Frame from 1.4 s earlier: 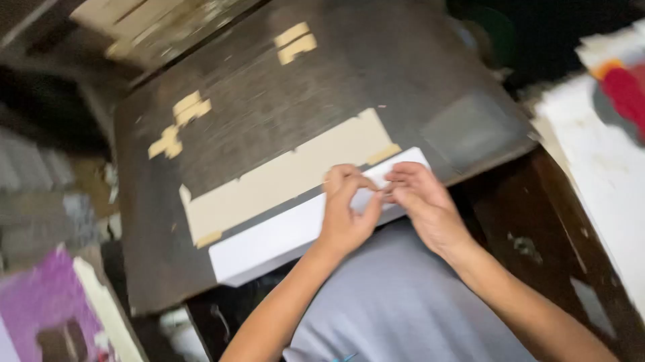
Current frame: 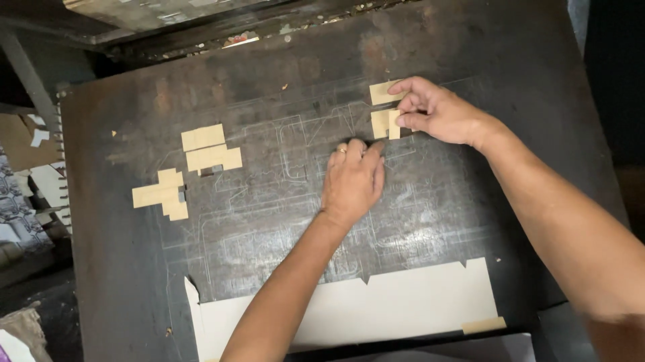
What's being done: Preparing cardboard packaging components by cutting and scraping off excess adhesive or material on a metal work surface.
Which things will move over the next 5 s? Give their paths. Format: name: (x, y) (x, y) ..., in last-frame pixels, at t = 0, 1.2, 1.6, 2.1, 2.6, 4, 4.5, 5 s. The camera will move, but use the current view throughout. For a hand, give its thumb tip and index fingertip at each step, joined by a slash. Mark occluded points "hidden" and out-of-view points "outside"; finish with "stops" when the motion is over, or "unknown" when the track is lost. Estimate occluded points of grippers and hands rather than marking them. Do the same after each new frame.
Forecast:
small tan paper tape piece: (394, 125) (387, 126) (388, 128) (387, 128) (387, 130) (437, 117) (412, 119) (412, 119)
left hand: (380, 163)/(383, 144) (383, 165)/(387, 142) (383, 166)/(389, 141) (381, 167)/(389, 141) (381, 170)/(390, 141) (434, 143)/(424, 133) (409, 147)/(412, 129) (392, 139)/(394, 122)

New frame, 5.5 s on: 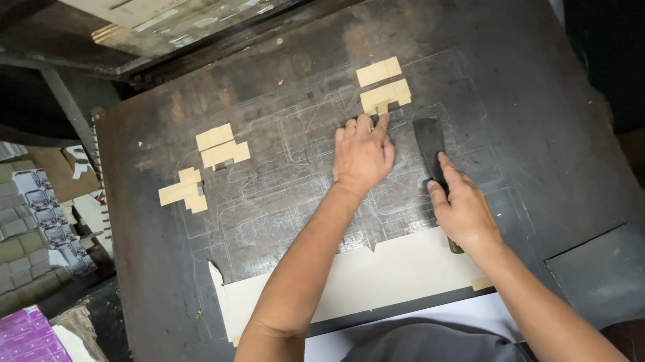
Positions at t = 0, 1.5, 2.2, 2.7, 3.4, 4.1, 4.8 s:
metal scraper with wooden handle: (436, 173) (402, 164) (400, 162) stops
left hand: (386, 141)/(387, 115) (350, 117)/(352, 114) (353, 115)/(354, 115) (353, 113)/(353, 113) (376, 100)/(372, 91) (386, 101)/(372, 96) (384, 99)/(374, 97)
right hand: (431, 183)/(444, 153) (397, 177)/(407, 145) (398, 174)/(403, 143) stops

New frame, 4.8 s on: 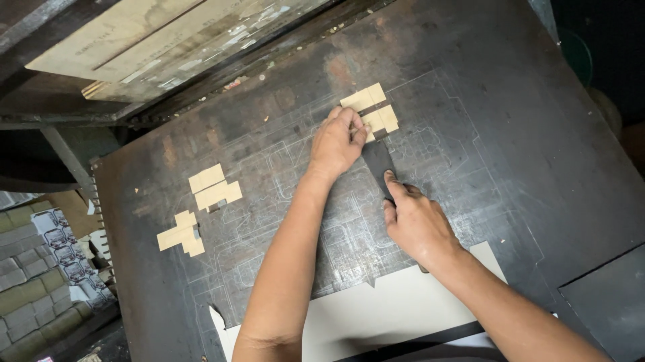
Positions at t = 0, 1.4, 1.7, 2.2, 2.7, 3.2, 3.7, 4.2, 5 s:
metal scraper with wooden handle: (389, 191) (389, 190) (411, 183) (494, 135) (497, 134) (496, 136) (489, 141) (497, 141) (460, 295)
left hand: (368, 130)/(357, 128) (369, 129)/(355, 106) (363, 128)/(353, 105) (365, 128)/(351, 107) (362, 124)/(352, 105) (366, 130)/(364, 123) (365, 149)/(364, 141) (372, 170)/(371, 147) outside/(330, 361)
right hand: (387, 203)/(390, 173) (388, 202)/(392, 171) (404, 199)/(411, 168) (482, 151)/(502, 115) (484, 149)/(504, 114) (484, 147)/(503, 114) (479, 148)/(498, 115) (483, 148)/(501, 114) (449, 241)/(449, 196)

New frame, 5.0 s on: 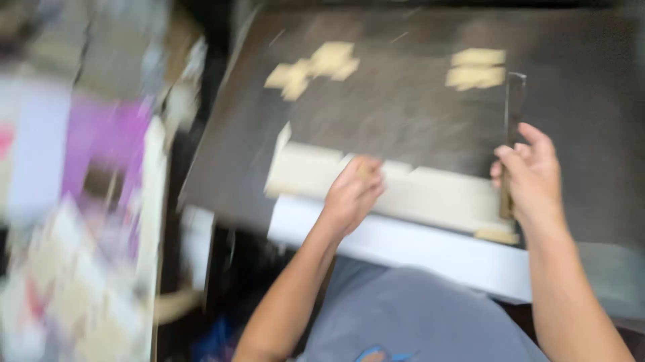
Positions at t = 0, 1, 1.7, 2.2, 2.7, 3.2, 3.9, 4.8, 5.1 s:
metal scraper with wooden handle: (511, 141) (172, 186) (146, 158) stops
small tan paper tape piece: (365, 172) (162, 263) (124, 224) (118, 188) (101, 211) (106, 206) (107, 210) (132, 193) (141, 187)
left hand: (375, 179)/(375, 169) (160, 268)/(168, 264) (127, 228)/(134, 223) (124, 232)/(117, 230) (137, 220)/(100, 210) (137, 220)/(105, 208) (135, 222)/(100, 210) (131, 204)/(104, 201) (115, 202)/(85, 197)
right hand: (501, 152)/(519, 128) (176, 195)/(167, 174) (120, 224)/(113, 222) (118, 181)/(121, 182) (114, 218)/(107, 214) (128, 219)/(109, 212) (123, 219)/(107, 214) (123, 213)/(112, 208) (141, 190)/(138, 187)

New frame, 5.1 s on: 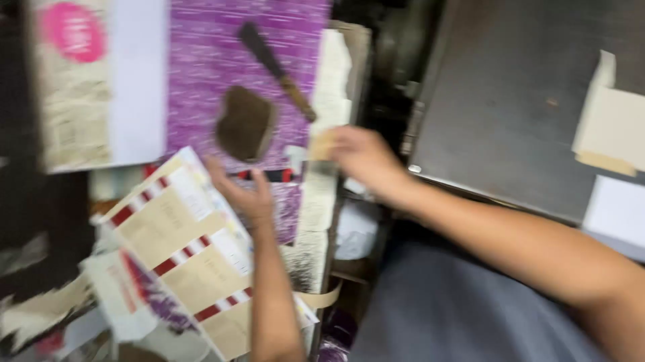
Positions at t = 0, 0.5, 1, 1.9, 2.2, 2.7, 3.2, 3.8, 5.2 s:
small tan paper tape piece: (321, 146) (459, 154) (606, 142) outside (639, 20) (629, 30) (640, 26) (636, 28) (633, 28)
left hand: (258, 168)/(215, 159) (492, 192)/(496, 174) outside outside outside outside outside outside outside
right hand: (325, 152)/(313, 145) (488, 171)/(473, 162) outside outside outside outside outside outside outside

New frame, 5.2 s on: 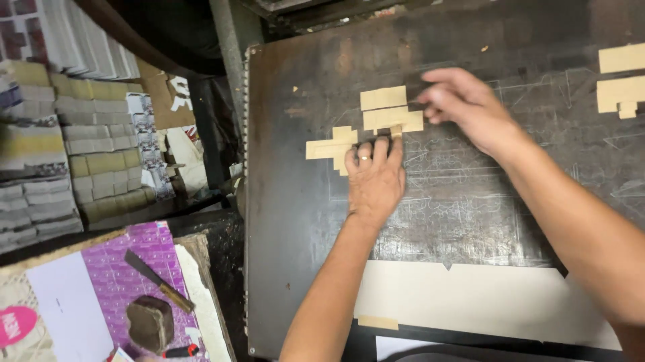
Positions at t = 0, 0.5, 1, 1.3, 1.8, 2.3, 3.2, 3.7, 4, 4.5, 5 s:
metal scraper with wooden handle: (158, 281) (158, 281) (157, 291) (165, 296) (430, 255) (441, 191) (426, 183) (427, 185) (427, 185) (427, 187) (426, 191)
small tan paper tape piece: (396, 130) (406, 117) (417, 105) (424, 97) (424, 97) (424, 97) (424, 97) (424, 97) (424, 97) (427, 101) (426, 104)
left hand: (400, 168)/(396, 136) (404, 167)/(396, 153) (186, 310)/(170, 319) (177, 314)/(178, 314) (390, 355)/(387, 317) (361, 273)/(352, 251) (355, 267)/(348, 244) (354, 196)/(347, 175) (407, 121)/(405, 103) (424, 113)/(420, 104) (425, 116)/(413, 106)

